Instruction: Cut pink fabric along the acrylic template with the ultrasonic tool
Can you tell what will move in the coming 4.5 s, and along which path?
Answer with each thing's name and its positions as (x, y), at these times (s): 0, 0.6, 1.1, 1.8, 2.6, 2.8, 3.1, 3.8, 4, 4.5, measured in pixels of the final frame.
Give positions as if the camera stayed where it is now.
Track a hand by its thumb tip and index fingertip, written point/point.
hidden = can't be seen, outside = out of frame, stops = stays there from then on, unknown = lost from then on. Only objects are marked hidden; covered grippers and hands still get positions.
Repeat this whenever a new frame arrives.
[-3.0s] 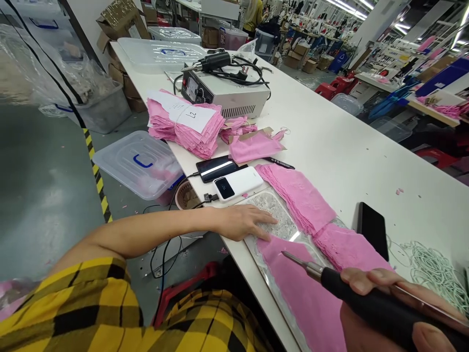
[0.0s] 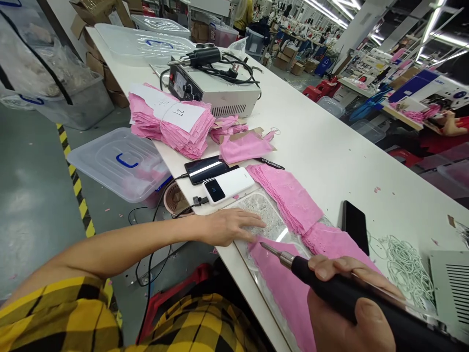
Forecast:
black-handled ultrasonic cutting tool: (370, 305) (365, 294) (369, 292) (383, 302) outside outside outside outside outside outside
left hand: (236, 232)/(255, 244) (235, 231)/(253, 244) (234, 232)/(253, 244) (232, 230)/(251, 244) (275, 258)/(289, 262) (274, 258)/(286, 259) (275, 262)/(287, 261) (315, 318)/(327, 312) (327, 342)/(339, 321) outside/(342, 329)
right hand: (359, 295)/(353, 276) (351, 278)/(344, 261) (349, 274)/(348, 264) (352, 274)/(350, 263) outside/(464, 322) outside (467, 320)/(457, 304) outside outside outside

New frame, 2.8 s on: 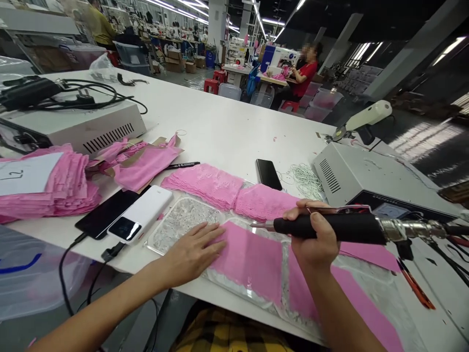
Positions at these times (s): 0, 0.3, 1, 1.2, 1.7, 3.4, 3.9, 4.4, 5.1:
black-handled ultrasonic cutting tool: (343, 228) (327, 222) (387, 250) (396, 257) (405, 261) hidden (348, 239) (297, 218) (289, 216)
left hand: (215, 252)/(226, 243) (217, 255)/(228, 245) (262, 272)/(269, 259) (276, 281)/(279, 257) (283, 296)/(283, 261) (285, 302)/(284, 264) (227, 259)/(234, 241) (199, 263)/(206, 245) (190, 266)/(201, 251)
right hand: (312, 214)/(307, 208) (299, 210)/(296, 203) (359, 237)/(352, 224) (365, 242)/(356, 229) (373, 245)/(363, 232) unknown

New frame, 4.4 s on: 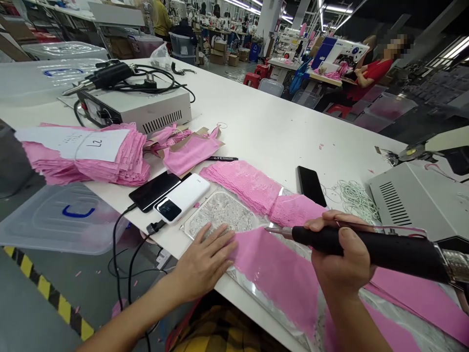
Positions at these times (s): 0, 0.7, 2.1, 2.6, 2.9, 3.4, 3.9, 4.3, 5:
black-handled ultrasonic cutting tool: (374, 249) (361, 244) (326, 246) (320, 244) (304, 247) (310, 247) (421, 275) (405, 269) (446, 287)
left hand: (230, 259)/(239, 243) (221, 260)/(234, 248) (216, 269)/(228, 256) (214, 270)/(227, 257) (214, 274)/(225, 263) (211, 274)/(225, 262) (233, 255)/(247, 246) (230, 254)/(244, 246) (228, 252)/(245, 246)
right hand: (340, 230)/(337, 221) (329, 226)/(332, 225) (304, 232)/(304, 226) (300, 231)/(300, 225) (288, 237)/(286, 229) (291, 235)/(290, 228) (378, 251)/(374, 242) (366, 248)/(362, 238) (393, 257)/(389, 249)

